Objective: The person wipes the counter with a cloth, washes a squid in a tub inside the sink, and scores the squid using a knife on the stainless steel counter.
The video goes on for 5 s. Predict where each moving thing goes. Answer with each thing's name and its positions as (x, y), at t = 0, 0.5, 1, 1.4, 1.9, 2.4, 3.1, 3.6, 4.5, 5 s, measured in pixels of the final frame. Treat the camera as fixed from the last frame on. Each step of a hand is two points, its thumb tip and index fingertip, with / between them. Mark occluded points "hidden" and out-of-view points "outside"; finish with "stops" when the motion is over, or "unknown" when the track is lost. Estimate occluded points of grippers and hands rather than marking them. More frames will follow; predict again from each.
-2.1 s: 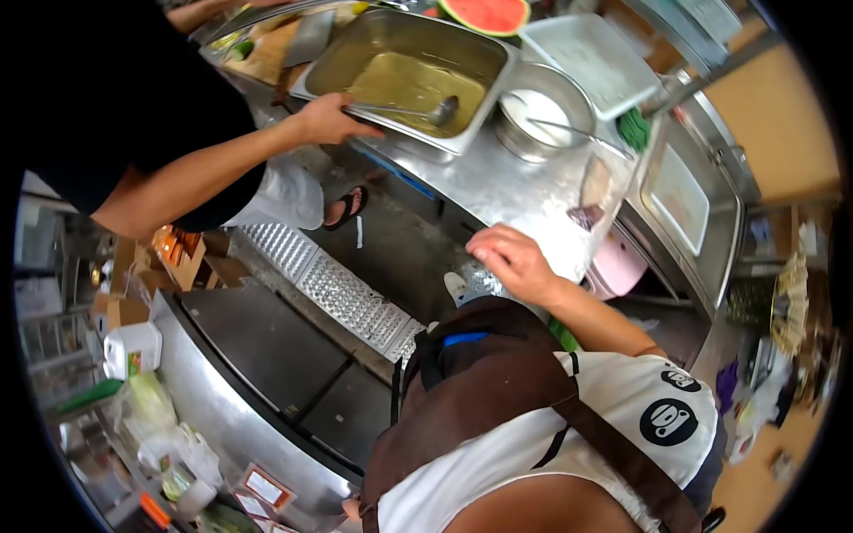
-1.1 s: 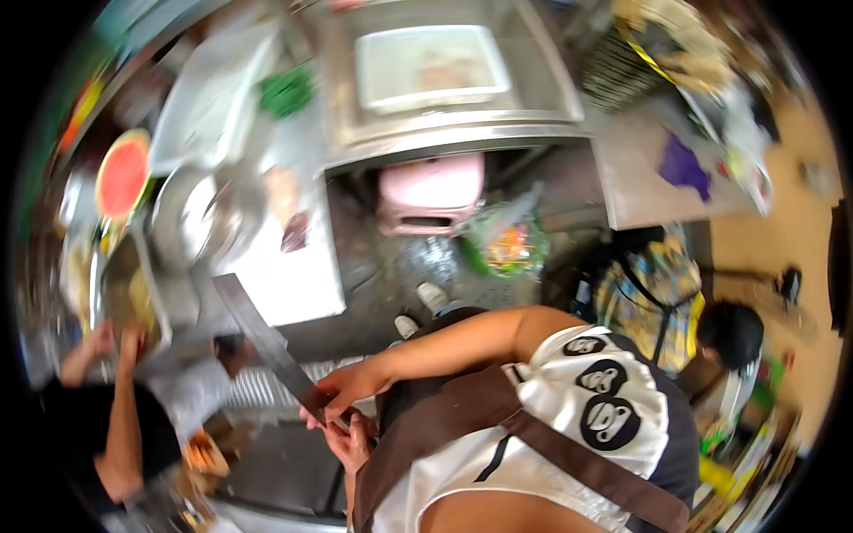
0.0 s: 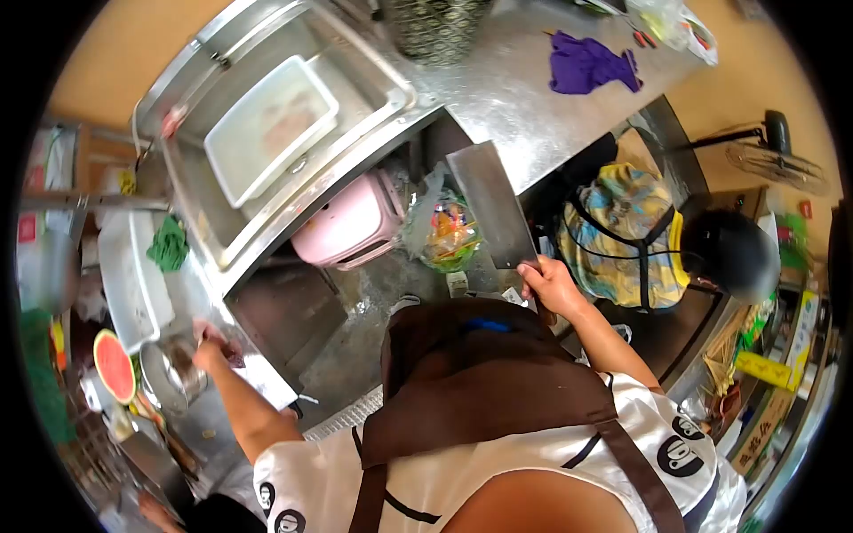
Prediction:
cleaver with wooden handle: (496, 213) (551, 55) (550, 24) (548, 23) hidden hidden (547, 6) (547, 6) (547, 6) (567, 1)
purple cloth: (589, 65) (589, 65) (589, 65) (572, 77) (541, 85) (555, 86) (578, 59) (578, 56) (488, 102) (583, 52)
squid: (220, 344) (252, 316) (344, 287) (419, 207) (425, 197) (428, 198) (470, 153) (434, 142) (458, 125) (500, 96)
left hand: (206, 336)/(205, 341) (229, 302)/(242, 295) (319, 278)/(326, 270) (404, 193)/(407, 188) (417, 188)/(423, 190) (419, 184)/(431, 185) (448, 136)/(463, 134) (420, 133)/(422, 126) (450, 118)/(444, 107) (486, 118)/(477, 115)
right hand: (523, 268)/(525, 278) (579, 113)/(576, 87) (577, 55)/(600, 49) (564, 80)/(578, 65) (514, 82)/(539, 69) (517, 87)/(532, 72) (569, 95)/(567, 70) (565, 74)/(580, 50) (514, 133)/(500, 112) (595, 46)/(594, 31)

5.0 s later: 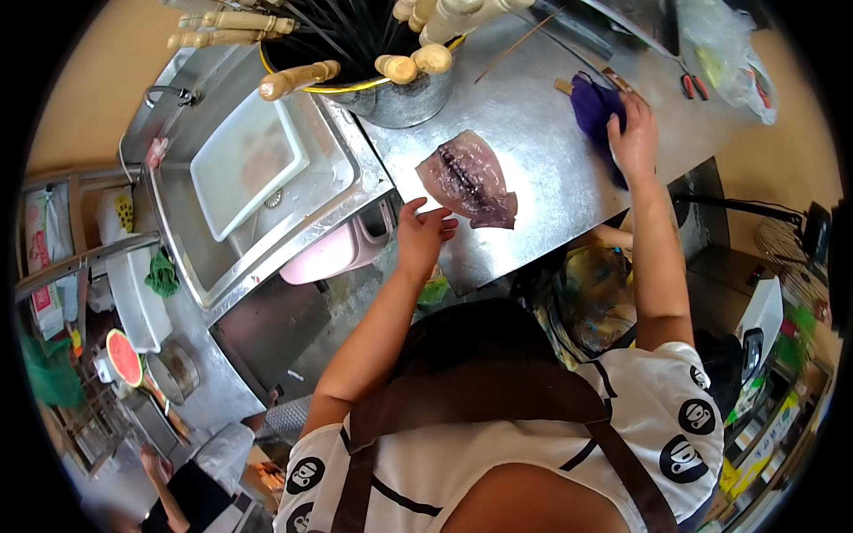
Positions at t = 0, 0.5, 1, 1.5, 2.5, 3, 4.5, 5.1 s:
cleaver with wooden handle: (584, 56) (577, 42) (600, 37) (527, 152) (457, 168) (435, 161) (508, 157) (437, 163)
squid: (468, 180) (481, 182) (482, 191) (463, 193) (468, 185) (456, 183) (476, 192) (474, 192)
left hand: (441, 212)/(436, 201) (453, 185)/(446, 180) (472, 186)/(461, 180) (459, 210)/(464, 196) (473, 201)/(471, 185) (464, 197)/(462, 185) (475, 210)/(476, 191) (476, 212)/(479, 191)
right hand: (616, 116)/(621, 94) (597, 72)/(610, 64) (625, 67)/(625, 51) (553, 217)/(555, 221) (514, 208)/(518, 205) (504, 199)/(514, 201) (563, 200)/(574, 203) (506, 182)/(513, 181)

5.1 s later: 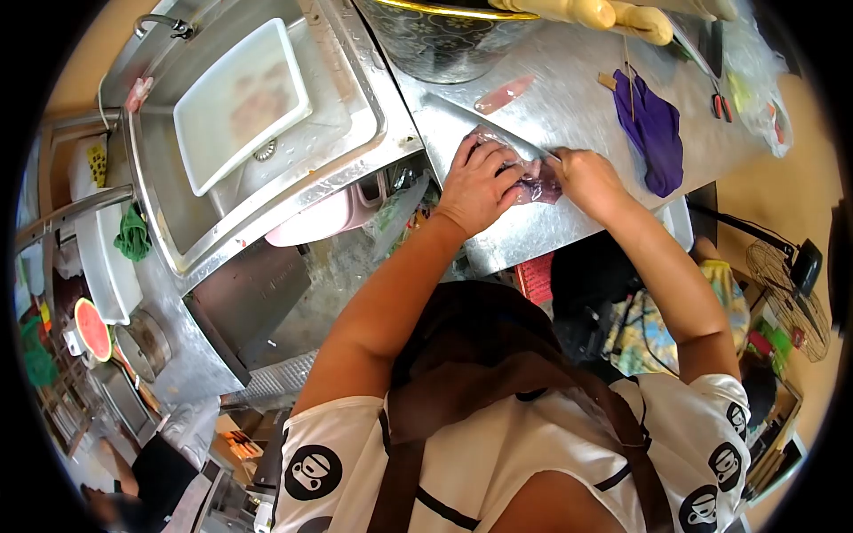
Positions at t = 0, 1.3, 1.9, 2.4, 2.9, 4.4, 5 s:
cleaver with wooden handle: (496, 131) (511, 173) (485, 152) (479, 145) (499, 149) (521, 135) (512, 194)
squid: (517, 169) (513, 166) (500, 155) (501, 156) (517, 158) (492, 181) (506, 186)
left hand: (515, 191)/(523, 169) (511, 198)/(512, 179) (508, 190)/(508, 171) (508, 189)/(512, 172) (511, 190)/(515, 177) (541, 221)/(551, 215) (486, 204)/(489, 193)
right hand: (555, 165)/(559, 164) (579, 216)/(573, 207) (555, 194)/(554, 193) (544, 189)/(548, 192) (557, 194)/(558, 189) (572, 185)/(574, 191) (566, 232)/(570, 230)

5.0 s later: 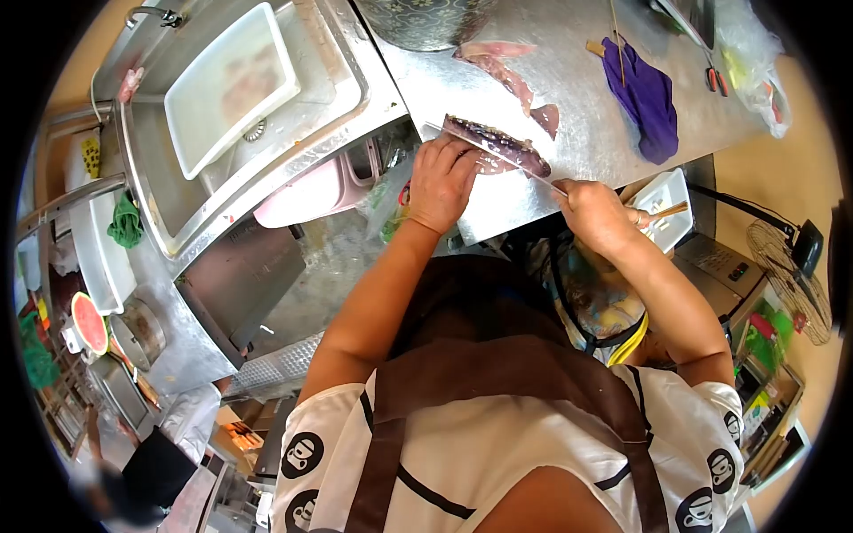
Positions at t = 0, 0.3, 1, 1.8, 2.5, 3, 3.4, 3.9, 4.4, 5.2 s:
cleaver with wooden handle: (500, 156) (498, 154) (514, 159) (541, 111) (596, 136) (600, 131) (614, 136) (617, 124) stops
squid: (492, 147) (493, 146) (507, 150) (501, 122) (534, 131) (530, 112) (560, 79) (564, 82) (559, 85) (561, 106)
left hand: (473, 166)/(475, 154) (478, 166)/(480, 153) (487, 169)/(489, 159) (475, 151)/(489, 128) (500, 109)/(501, 103) (518, 75)/(501, 57) (561, 65)/(550, 81) (591, 134)/(553, 105) (580, 138)/(544, 102) (518, 152)/(514, 136)
right hand: (557, 193)/(562, 191) (555, 194)/(563, 195) (553, 199)/(562, 202) (573, 172)/(575, 178) (599, 198)/(597, 203) (600, 192)/(596, 198) (608, 195)/(604, 200) (605, 184)/(599, 194) (611, 179)/(604, 184) (617, 176)/(616, 191)

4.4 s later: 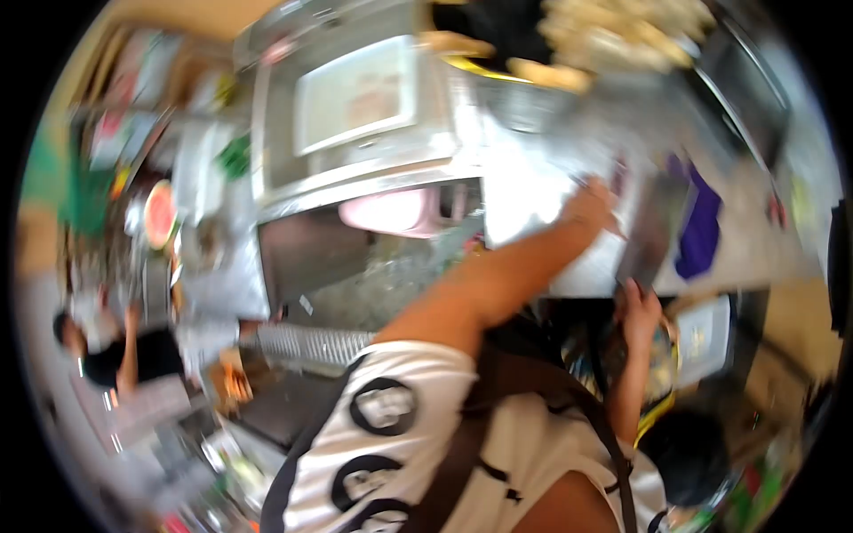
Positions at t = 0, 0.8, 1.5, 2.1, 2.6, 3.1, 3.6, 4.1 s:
cleaver with wooden handle: (653, 233) (655, 232) (682, 165) stops
squid: (613, 187) (602, 205) (593, 202) (582, 201) (580, 201) (561, 206) (502, 225) (498, 213)
left hand: (618, 239)/(599, 199) (556, 234)/(557, 220) (559, 233)/(568, 225) (520, 219)/(532, 218) (500, 212)/(511, 216) (515, 212)/(531, 210) (512, 221)/(521, 213) (510, 229)/(514, 198)
right hand: (631, 280)/(625, 284) (636, 279)/(632, 292) (665, 212)/(689, 200) (517, 244)/(521, 237) (545, 222)/(543, 212) (513, 233)/(520, 218) (566, 225)/(561, 205) (558, 226)/(552, 217)

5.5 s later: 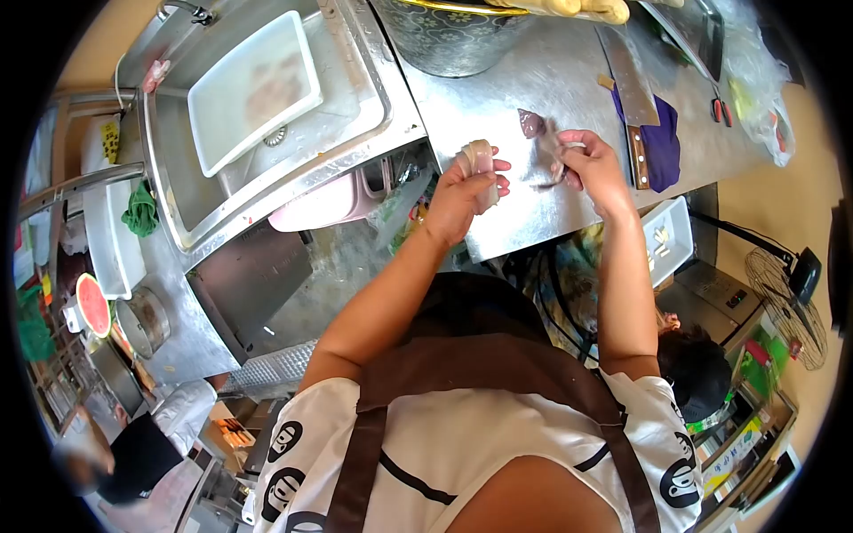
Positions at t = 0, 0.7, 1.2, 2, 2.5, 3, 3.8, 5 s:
cleaver with wooden handle: (629, 85) (629, 85) (629, 85) (629, 85) (629, 85) (629, 85) (633, 80) (543, 137)
squid: (480, 171) (501, 188) (502, 192) (495, 165) (494, 93) (525, 126) (528, 132) (504, 135)
left hand: (491, 175)/(497, 152) (511, 182)/(515, 171) (517, 196)/(514, 154) (506, 152)/(514, 143) (494, 120)/(497, 84) (533, 156)/(528, 112) (536, 154)/(535, 134) (526, 150)/(525, 143)
right hand: (566, 146)/(563, 140) (520, 183)/(522, 173) (518, 169)/(514, 159) (496, 211)/(491, 197) (541, 122)/(552, 106) (576, 134)/(581, 125) (631, 124)/(645, 116) (572, 199)/(578, 207)

